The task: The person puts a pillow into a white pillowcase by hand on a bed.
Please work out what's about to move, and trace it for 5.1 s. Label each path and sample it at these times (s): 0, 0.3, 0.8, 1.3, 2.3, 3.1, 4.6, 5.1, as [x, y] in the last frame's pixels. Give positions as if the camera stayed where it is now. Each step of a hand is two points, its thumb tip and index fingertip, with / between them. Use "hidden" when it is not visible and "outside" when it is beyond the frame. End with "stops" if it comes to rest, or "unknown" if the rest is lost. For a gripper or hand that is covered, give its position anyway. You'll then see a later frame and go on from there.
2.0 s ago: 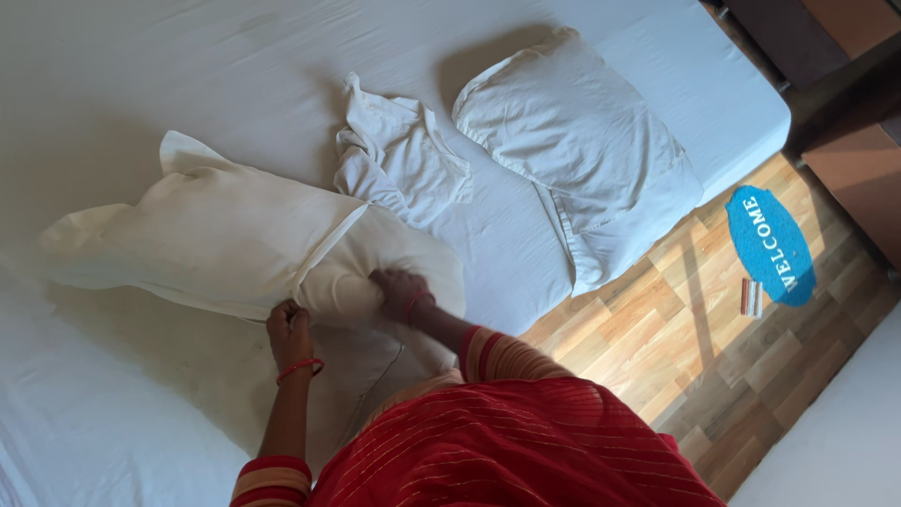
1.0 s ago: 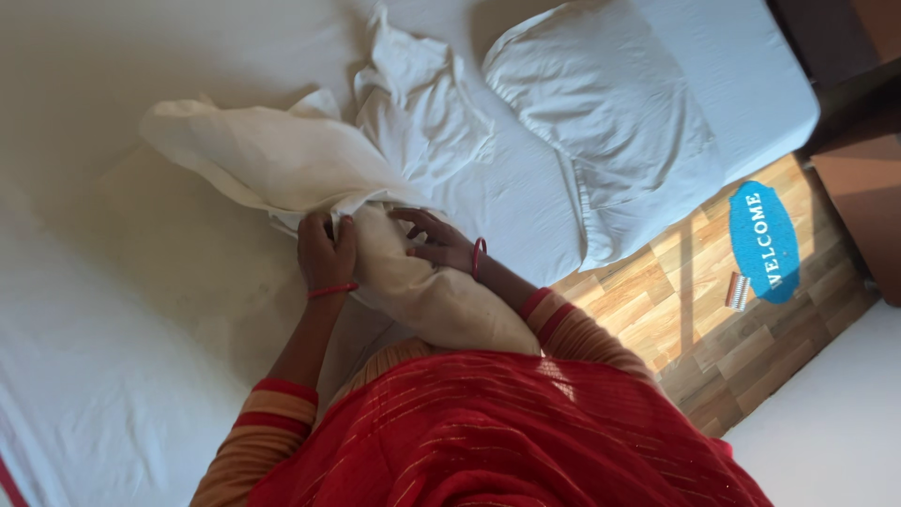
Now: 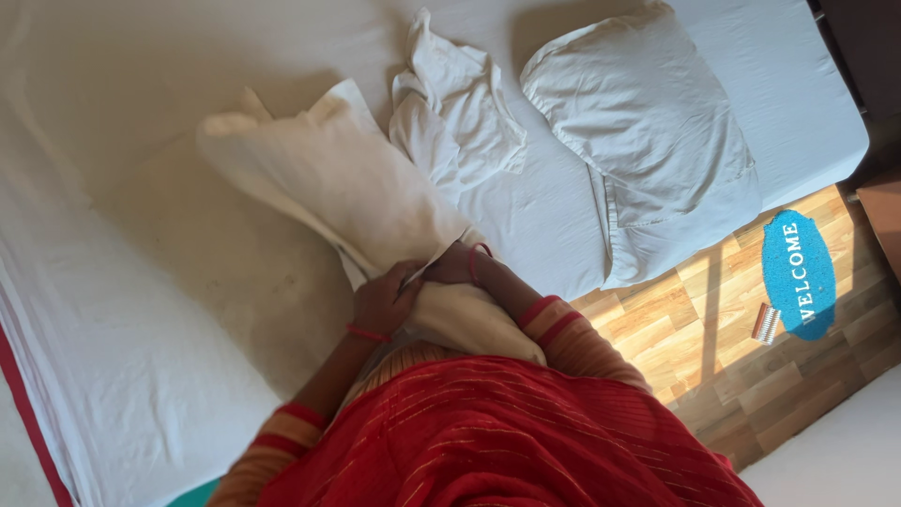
white pillowcase: [338, 183] [325, 182] [336, 185] [326, 194] [322, 207] [274, 241] [296, 240] [307, 227]
cream pillow: [458, 313] [462, 310] [469, 306] [464, 306] [461, 301] [450, 277] [476, 285] [471, 287]
left hand: [420, 281]/[419, 261] [414, 277]/[411, 269] [417, 287]/[418, 279] [442, 268]/[419, 251] [404, 306]/[413, 304] [389, 288]/[373, 292] [456, 207]/[443, 191] [393, 287]/[385, 292]
right hand: [424, 277]/[419, 263] [438, 255]/[437, 236] [452, 236]/[444, 217] [468, 226]/[462, 221] [471, 228]/[472, 240] [413, 206]/[429, 188] [449, 237]/[443, 213] [431, 287]/[432, 238]

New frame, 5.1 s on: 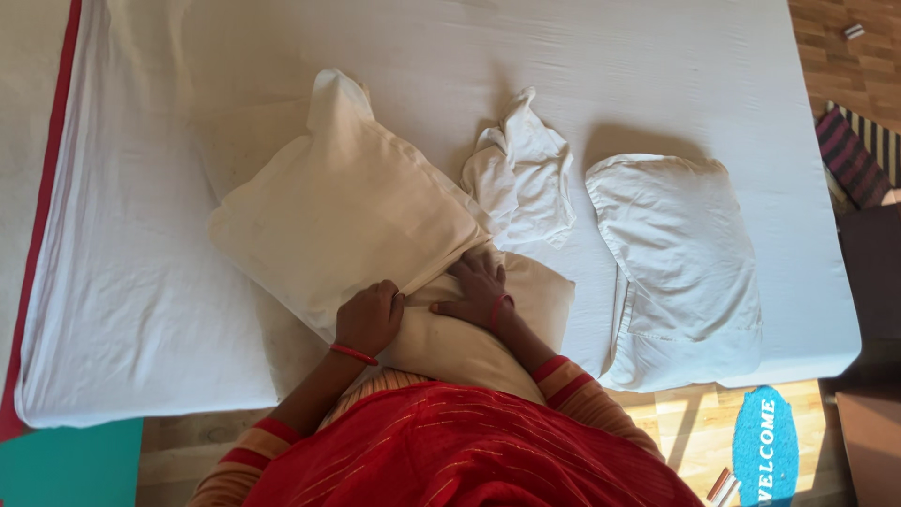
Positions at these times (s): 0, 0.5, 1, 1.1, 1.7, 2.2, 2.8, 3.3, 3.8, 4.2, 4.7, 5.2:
white pillowcase: [349, 211] [367, 207] [384, 181] [385, 159] [362, 158] [360, 146] [353, 156] [341, 165] [352, 182] [340, 179] [334, 175] [350, 166]
cream pillow: [472, 324] [476, 325] [475, 307] [469, 301] [424, 304] [431, 299] [435, 302] [430, 308] [425, 321] [424, 322] [422, 316] [415, 321]
left hand: [404, 296]/[393, 298] [400, 323]/[395, 309] [380, 300]/[354, 277] [365, 278]/[352, 257] [346, 228]/[337, 224] [348, 230]/[348, 211] [340, 274]/[348, 249] [370, 251]/[369, 229] [405, 276]/[404, 270] [400, 286]/[396, 275] [382, 284]/[383, 276] [382, 260]/[377, 231]
right hand: [436, 310]/[452, 265] [466, 270]/[470, 259] [494, 237]/[488, 244] [505, 230]/[496, 235] [408, 273]/[408, 242] [381, 309]/[388, 234] [365, 291]/[368, 254] [380, 282]/[384, 248] [427, 289]/[425, 281] [436, 254]/[430, 237] [471, 256]/[474, 260] [441, 252]/[464, 243]

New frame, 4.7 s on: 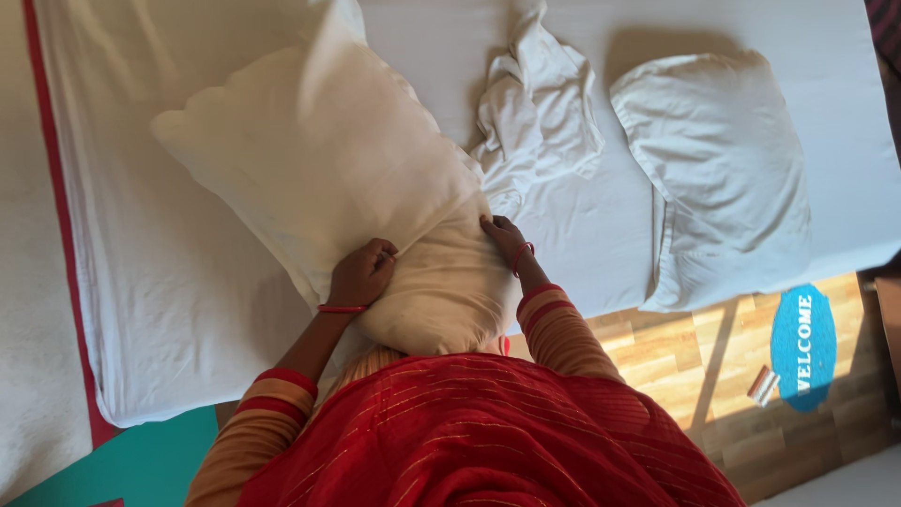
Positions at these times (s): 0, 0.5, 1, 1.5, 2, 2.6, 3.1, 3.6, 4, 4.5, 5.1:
white pillowcase: [324, 155] [337, 144] [323, 143] [328, 147] [359, 155] [365, 144] [369, 142] [373, 137] [371, 139] [370, 138] [367, 148]
cream pillow: [439, 284] [431, 293] [442, 292] [442, 298] [426, 307] [431, 306] [425, 296] [430, 293] [422, 290] [415, 285] [428, 290]
left hand: [391, 261]/[391, 252] [387, 238]/[377, 209] [429, 161]/[426, 153] [483, 191]/[481, 187] [482, 230]/[479, 221] [458, 234]/[449, 229] [379, 235]/[361, 234] [381, 248]/[372, 246] [358, 242]/[354, 239] [322, 275]/[310, 262] [334, 274]/[335, 278]
right hand: [481, 217]/[486, 220] [448, 219]/[471, 206] [434, 232]/[462, 224] [434, 245]/[444, 231] [458, 244]/[465, 233] [464, 232]/[476, 228] [444, 259]/[438, 241] [480, 225]/[481, 198] [491, 223]/[495, 196] [486, 243]/[505, 213] [517, 299]/[544, 300]

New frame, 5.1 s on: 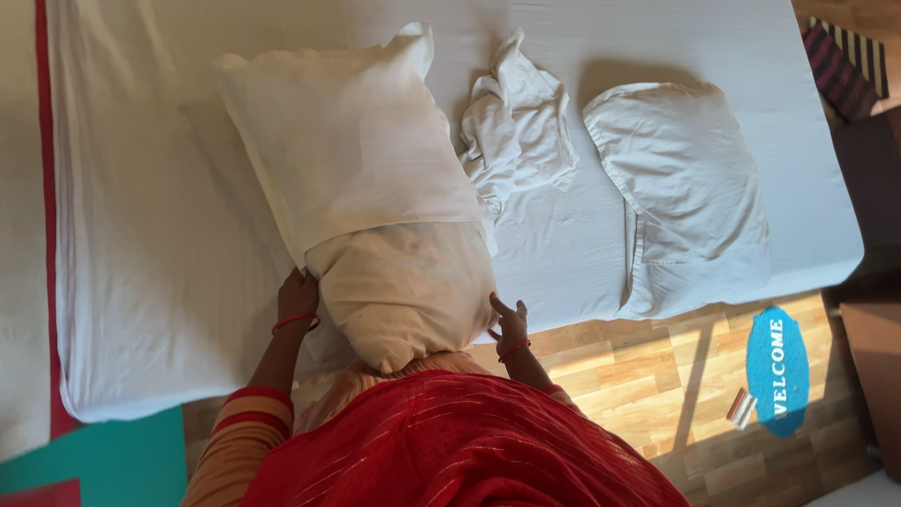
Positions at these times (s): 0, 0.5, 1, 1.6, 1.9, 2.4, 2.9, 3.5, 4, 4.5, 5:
white pillowcase: [349, 148] [339, 143] [311, 137] [328, 116] [367, 116] [372, 122] [358, 117] [344, 126] [341, 160] [328, 169] [340, 158]
cream pillow: [405, 289] [415, 269] [387, 212] [399, 190] [449, 154] [458, 162] [453, 170] [458, 182] [475, 221] [463, 259] [460, 254]
left hand: [311, 269]/[312, 275] [351, 290]/[344, 285] [334, 304]/[327, 302] [407, 269]/[403, 210] [410, 186]/[407, 123] [418, 190]/[411, 123] [421, 216]/[414, 151] [439, 240]/[439, 168] [514, 291]/[553, 233] [507, 326]/[548, 266] [462, 285]/[488, 273]
right hand: [493, 299]/[520, 304] [489, 281]/[454, 279] [462, 213]/[434, 206] [458, 212]/[435, 204] [424, 248]/[423, 229] [425, 240]/[416, 226] [429, 214]/[425, 189] [463, 239]/[469, 211] [453, 251]/[464, 223] [445, 277]/[456, 252] [478, 268]/[491, 253]

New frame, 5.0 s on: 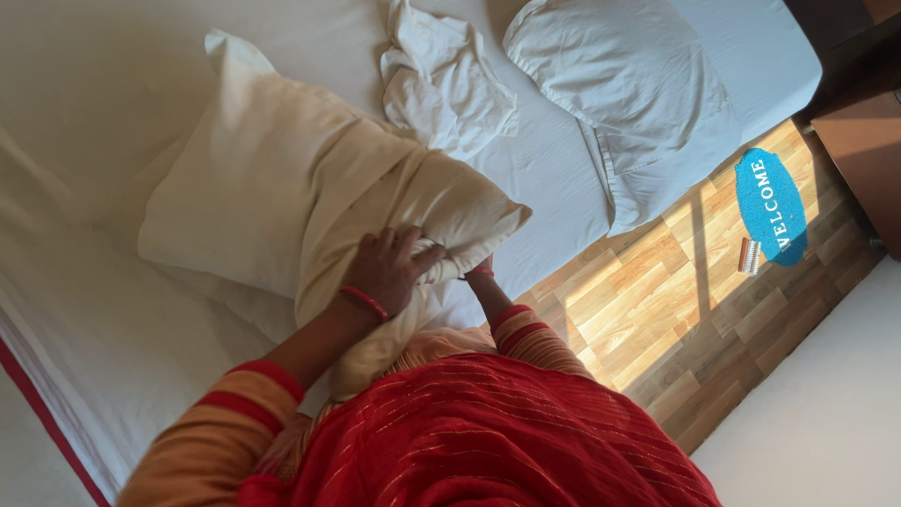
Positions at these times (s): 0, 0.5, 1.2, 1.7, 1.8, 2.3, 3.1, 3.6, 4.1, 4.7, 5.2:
white pillowcase: [260, 176] [253, 176] [249, 170] [241, 174] [245, 172] [246, 186] [285, 180] [281, 191] [270, 184] [251, 190] [247, 209]
cream pillow: [401, 239] [375, 249] [364, 239] [362, 237] [362, 236] [378, 249] [375, 288] [418, 259] [402, 221] [363, 212] [347, 208]
left hand: [415, 270]/[437, 248] [366, 292]/[385, 262] [383, 250]/[372, 234] [411, 249]/[403, 225] [412, 251]/[406, 227] [420, 266]/[418, 240] [420, 263]/[423, 241] [433, 182]/[426, 167] [413, 270]/[410, 195] [374, 224]/[336, 191] [360, 216]/[308, 185]
right hand: [444, 236]/[452, 216] [467, 215]/[444, 208] [427, 262]/[426, 243] [406, 263]/[420, 263] [397, 265]/[420, 263] [431, 242]/[425, 239] [406, 256]/[417, 264] [453, 257]/[459, 222] [437, 258]/[453, 233] [392, 255]/[395, 241] [394, 237]/[392, 233]

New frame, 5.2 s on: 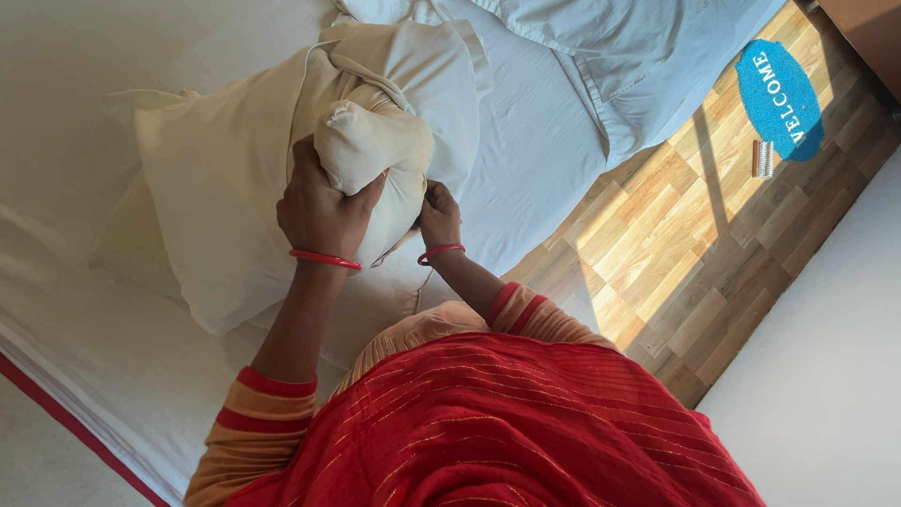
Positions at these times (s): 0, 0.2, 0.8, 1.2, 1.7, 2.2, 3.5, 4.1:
white pillowcase: [260, 183] [257, 183] [302, 185] [323, 185] [331, 172] [323, 184] [331, 165] [249, 204]
cream pillow: [373, 162] [368, 164] [430, 188] [449, 202] [406, 186] [409, 199] hidden hidden
left hand: [388, 169]/[327, 143] [382, 170]/[323, 142] [438, 260]/[426, 201] [447, 240]/[450, 223] [442, 218]/[449, 197] [453, 217]/[462, 193] [240, 223]/[249, 228] [217, 341]/[231, 334]
right hand: [417, 189]/[414, 186] [414, 188]/[408, 185] [474, 222]/[460, 217] [490, 234]/[485, 248] [457, 251]/[461, 261] [441, 270]/[437, 262] [497, 216]/[497, 213] [472, 204]/[474, 181]

